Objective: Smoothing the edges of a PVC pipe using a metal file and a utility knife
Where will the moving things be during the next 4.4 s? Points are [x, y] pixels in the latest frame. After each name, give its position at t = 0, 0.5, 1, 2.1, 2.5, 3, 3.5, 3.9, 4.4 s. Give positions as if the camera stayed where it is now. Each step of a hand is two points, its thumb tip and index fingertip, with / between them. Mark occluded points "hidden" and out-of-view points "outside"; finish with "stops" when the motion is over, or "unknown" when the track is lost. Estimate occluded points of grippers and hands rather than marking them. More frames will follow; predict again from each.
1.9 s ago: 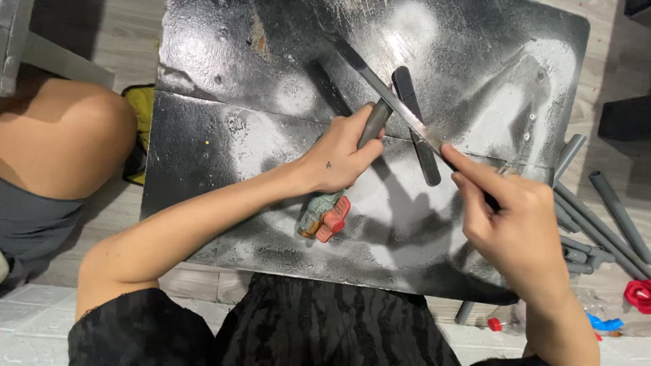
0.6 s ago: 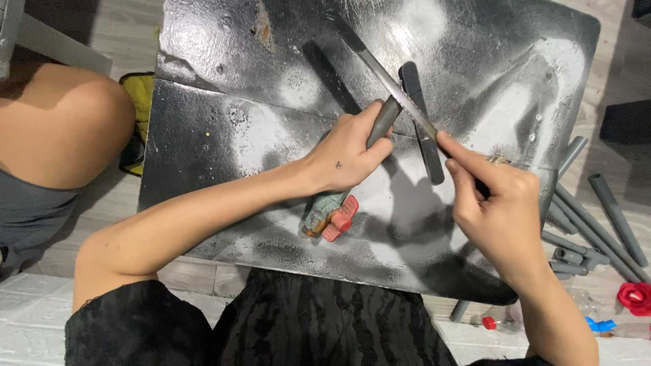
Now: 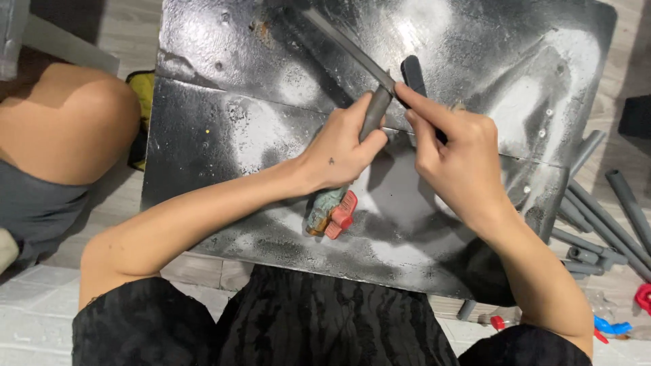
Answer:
gray PVC pipe with red-handled valve: [349, 161] [346, 160] [348, 160] [344, 180] [352, 184] [347, 193] [340, 181] [333, 180] [321, 150]
long metal blade with black taped ends: [368, 65] [368, 64] [385, 78] [433, 75] stops
left hand: [380, 131]/[377, 127] [380, 131]/[379, 127] [378, 131]/[377, 128] [395, 150]/[404, 162] [403, 175]/[409, 162] [402, 192]/[410, 181] [392, 178]/[401, 162] [379, 187]/[399, 147] [374, 170]/[399, 140]
right hand: [414, 116]/[397, 90] [416, 115]/[398, 91] [424, 121]/[410, 97] [468, 122]/[461, 103] [424, 168]/[422, 156] [424, 183]/[424, 183] [452, 140]/[459, 134] [509, 115]/[519, 114] [458, 132]/[454, 127]

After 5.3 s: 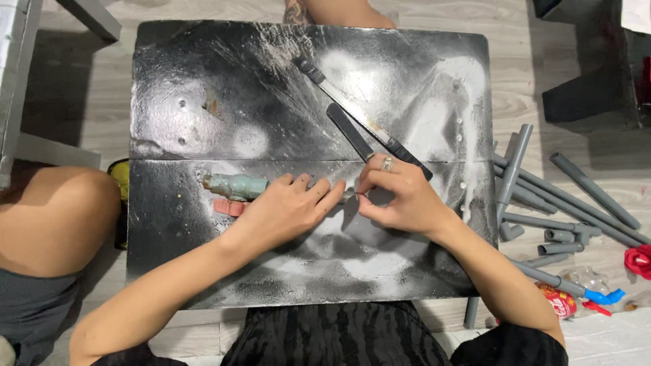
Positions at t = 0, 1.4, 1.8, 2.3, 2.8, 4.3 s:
gray PVC pipe with red-handled valve: [278, 190] [274, 174] [268, 168] [268, 176] stops
left hand: [324, 202]/[340, 184] [325, 179]/[336, 157] [319, 159]/[327, 144] [304, 159]/[311, 145] [314, 165]/[313, 145] [315, 164]/[314, 144]
right hand: [352, 193]/[361, 198] [418, 145]/[428, 127] [402, 154]/[407, 140] [393, 134]/[402, 137] [366, 166]/[371, 162] [372, 158]/[376, 163]

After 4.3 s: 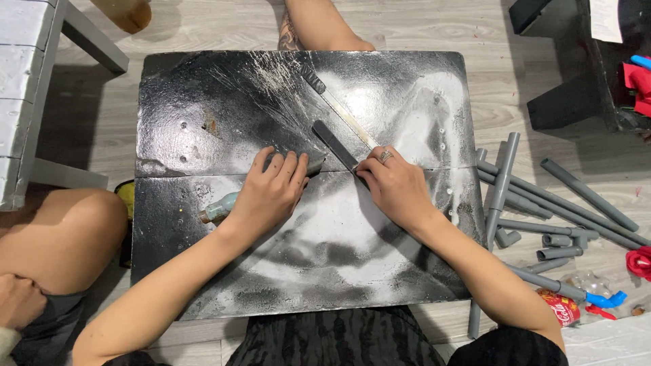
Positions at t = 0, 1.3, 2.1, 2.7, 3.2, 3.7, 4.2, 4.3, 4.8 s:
gray PVC pipe with red-handled valve: [263, 189] [287, 212] [292, 215] [293, 217] [300, 219] [302, 225] [297, 225] [297, 223] [296, 218]
long metal blade with black taped ends: [351, 123] [354, 123] [321, 152] [323, 158] [322, 156] [308, 154] [289, 149] [294, 151] [295, 148]
left hand: [306, 176]/[305, 157] [304, 193]/[302, 181] [306, 179]/[318, 166] [311, 184]/[317, 167] [320, 186]/[324, 165] [325, 193]/[328, 173] [318, 190]/[322, 168] stops
right hand: [360, 168]/[364, 173] [385, 161]/[397, 156] [362, 186]/[348, 168] [367, 188]/[349, 174] [370, 189]/[352, 172] [357, 184]/[339, 170] [341, 177]/[322, 162] stops

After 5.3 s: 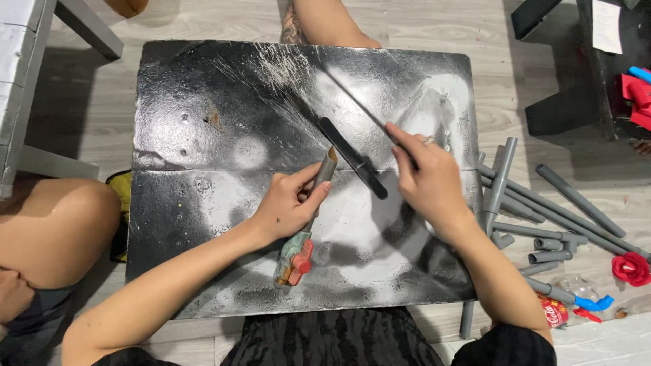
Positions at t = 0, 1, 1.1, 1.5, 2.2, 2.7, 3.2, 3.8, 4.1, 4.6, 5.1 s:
long metal blade with black taped ends: [370, 117] [360, 110] [360, 111] [351, 140] [333, 153] [338, 160] [343, 165] [296, 136] [322, 150] [306, 142] [303, 141]
left hand: [324, 185]/[332, 165] [325, 186]/[332, 165] [325, 185]/[331, 164] [324, 184]/[330, 164] [326, 186]/[328, 163] [326, 185]/[322, 160] stops
right hand: [394, 150]/[383, 128] [394, 145]/[390, 128] [394, 146]/[391, 129] [382, 166]/[367, 151] [375, 186]/[356, 173] [377, 199]/[360, 182] [385, 204]/[367, 180] [341, 169]/[320, 157] [362, 186]/[344, 170] [344, 172]/[328, 159] [343, 171]/[324, 158]

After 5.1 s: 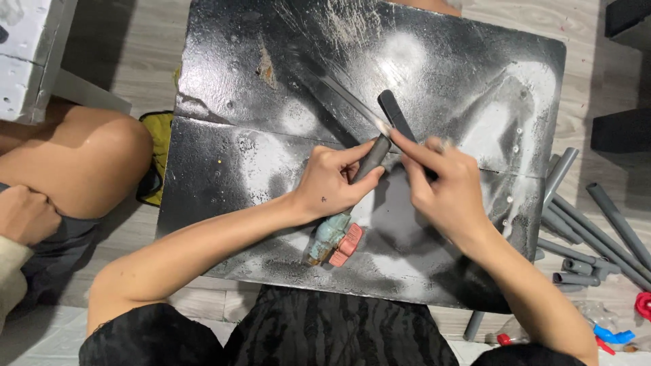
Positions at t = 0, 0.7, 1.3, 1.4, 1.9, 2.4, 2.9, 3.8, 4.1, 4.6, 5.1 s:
long metal blade with black taped ends: [368, 114] [367, 112] [393, 135] [387, 129] [365, 111] [366, 112] [396, 139] [389, 132] [385, 129] [393, 135] [377, 125]
right hand: [405, 155]/[388, 138] [405, 151]/[390, 133] [430, 182]/[417, 164] [421, 173]/[408, 154] [402, 147]/[389, 131] [405, 153]/[392, 134] [423, 180]/[412, 161] [423, 176]/[411, 157] [421, 172]/[409, 153] [426, 178]/[412, 160] [418, 164]/[404, 149]

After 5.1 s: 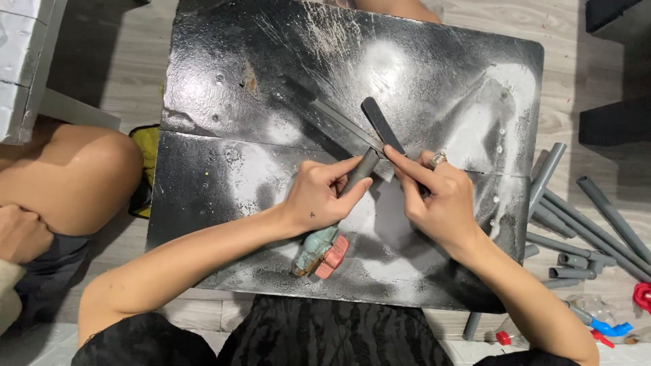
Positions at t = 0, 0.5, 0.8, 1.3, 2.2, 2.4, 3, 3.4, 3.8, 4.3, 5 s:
gray PVC pipe with red-handled valve: [336, 212] [335, 209] [336, 209] [334, 204] [338, 201] [337, 214] [337, 219] [344, 218] [345, 223] [341, 220] [326, 230]
long metal blade with black taped ends: [358, 132] [354, 129] [346, 123] [346, 122] [411, 116] [411, 110] stops
left hand: [362, 180]/[367, 155] [361, 177]/[358, 153] [364, 179]/[361, 153] [358, 171]/[354, 146] [362, 184]/[389, 166] [374, 206]/[400, 197] [372, 215]/[396, 210] [374, 213]/[396, 206] [377, 219]/[401, 211] [373, 213]/[395, 206] [367, 233]/[383, 229]
right hand: [400, 169]/[385, 155] [396, 167]/[378, 154] [389, 159]/[372, 146] [390, 159]/[374, 143] [433, 160]/[431, 141] [414, 201]/[405, 181] [407, 206]/[412, 204] [418, 202]/[420, 198] [434, 162]/[437, 162] [415, 169]/[418, 166] [407, 234]/[407, 234]

